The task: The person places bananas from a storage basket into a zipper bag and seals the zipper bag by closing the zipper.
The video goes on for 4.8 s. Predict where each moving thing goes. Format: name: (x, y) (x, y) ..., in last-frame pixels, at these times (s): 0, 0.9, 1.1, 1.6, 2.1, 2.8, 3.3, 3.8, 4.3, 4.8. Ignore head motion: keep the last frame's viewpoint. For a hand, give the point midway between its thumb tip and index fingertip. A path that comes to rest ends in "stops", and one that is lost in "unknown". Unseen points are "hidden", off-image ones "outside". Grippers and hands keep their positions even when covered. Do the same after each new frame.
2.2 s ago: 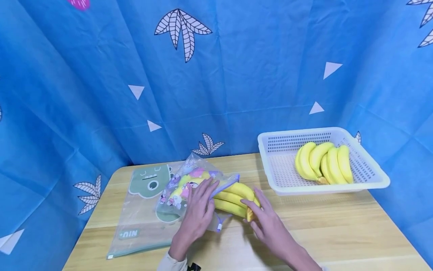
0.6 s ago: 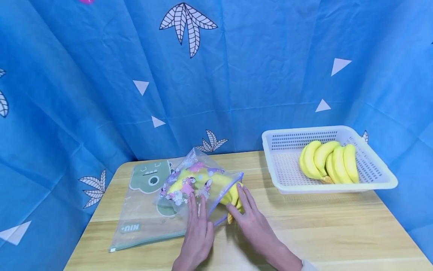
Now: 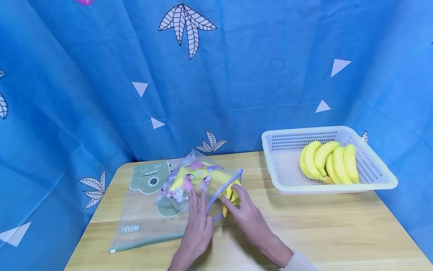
yellow banana bunch: (219, 188) (216, 190) (215, 190) (210, 184) (208, 181) stops
yellow banana bunch: (186, 178) (186, 178) (186, 178) (186, 178) (186, 178) (185, 169) (179, 169) (174, 170) (170, 171) (168, 171)
left hand: (203, 203) (201, 205) (201, 205) (198, 205) (198, 205) (186, 211) (178, 217) (195, 227) (197, 229) (198, 230)
right hand: (226, 205) (218, 220) (216, 220) (214, 195) (219, 193) (220, 201) (217, 202) (220, 204) (206, 227) (204, 227)

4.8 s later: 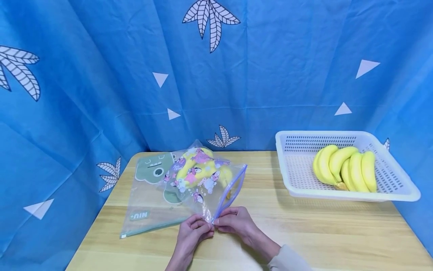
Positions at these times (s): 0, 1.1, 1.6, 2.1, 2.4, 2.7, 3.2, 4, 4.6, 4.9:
zipper bag with pink cartoon print and purple zipper: (206, 180) (206, 180) (205, 179) (205, 178) (208, 179) (208, 179) (211, 178) (229, 172) (224, 171) (224, 170)
yellow banana bunch: (217, 175) (217, 175) (218, 175) (217, 173) (219, 173) (220, 172) (221, 172) (234, 171) (230, 167) (230, 166)
yellow banana bunch: (194, 162) (194, 162) (194, 162) (194, 162) (197, 162) (197, 162) (198, 161) (220, 154) (217, 151) (217, 150)
left hand: (207, 223) (209, 221) (213, 212) (211, 211) (215, 209) (214, 210) (213, 210) (212, 188) (211, 195) (211, 196)
right hand: (214, 221) (223, 205) (222, 204) (228, 196) (233, 195) (234, 193) (237, 191) (239, 200) (237, 191) (240, 188)

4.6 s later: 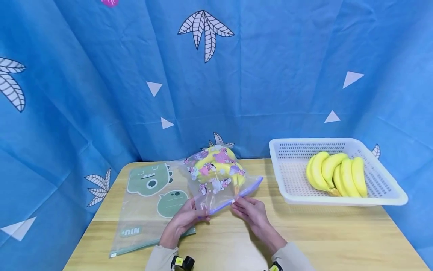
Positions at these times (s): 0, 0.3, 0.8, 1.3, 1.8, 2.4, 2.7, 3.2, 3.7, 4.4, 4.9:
left hand: (207, 204) (207, 205) (204, 203) (203, 203) (202, 203) (204, 202) (205, 200) (213, 197) (220, 202) (219, 198) (214, 199)

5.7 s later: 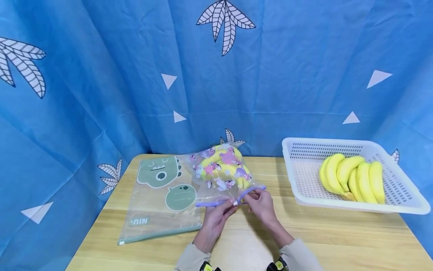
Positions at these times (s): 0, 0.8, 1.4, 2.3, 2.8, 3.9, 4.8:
zipper bag with pink cartoon print and purple zipper: (223, 175) (215, 179) (215, 180) (211, 177) (206, 175) (201, 177) (201, 177)
yellow banana bunch: (231, 173) (223, 176) (222, 176) (217, 175) (211, 172) (204, 174) (205, 174)
yellow banana bunch: (220, 157) (207, 162) (206, 162) (203, 159) (200, 157) (197, 159) (197, 159)
left hand: (230, 200) (228, 200) (225, 203) (210, 196) (208, 200) (200, 202) (182, 196)
right hand: (240, 194) (246, 194) (231, 203) (229, 197) (217, 199) (230, 202) (221, 198)

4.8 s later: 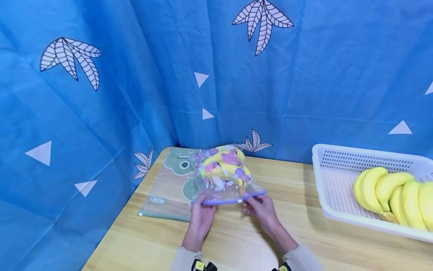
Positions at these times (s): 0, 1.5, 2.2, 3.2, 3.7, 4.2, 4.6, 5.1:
zipper bag with pink cartoon print and purple zipper: (225, 175) (227, 182) (228, 187) (233, 183) (235, 187) (233, 180) stops
yellow banana bunch: (221, 157) (223, 159) (221, 162) (229, 161) stops
left hand: (204, 191) (200, 182) (202, 178) (206, 177) (204, 192) (196, 192) (223, 205) (221, 204)
right hand: (243, 198) (242, 197) (247, 198) (251, 198) (257, 205) (245, 209) (241, 208) (269, 205)

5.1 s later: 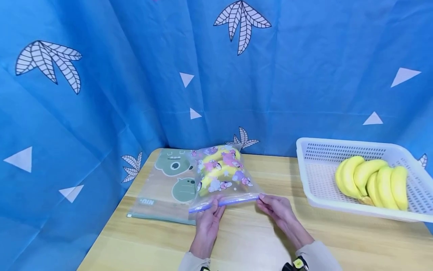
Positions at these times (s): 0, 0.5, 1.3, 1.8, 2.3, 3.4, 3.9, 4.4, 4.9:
zipper bag with pink cartoon print and purple zipper: (222, 177) (246, 174) (269, 173) stops
zipper bag with green dinosaur print: (166, 185) (166, 185) (166, 185) (166, 185) (176, 187) (196, 182) (216, 177) (238, 183) (238, 201)
yellow banana bunch: (219, 174) (244, 172) (268, 172) stops
yellow banana bunch: (219, 157) (248, 155) (271, 154) stops
left hand: (212, 202) (232, 192) (231, 196) (183, 210) (168, 212) (181, 184) (192, 175) (217, 175) (221, 191)
right hand: (258, 199) (278, 207) (310, 217) (329, 208) (347, 200) (346, 203) (345, 202) (270, 205) (238, 198)

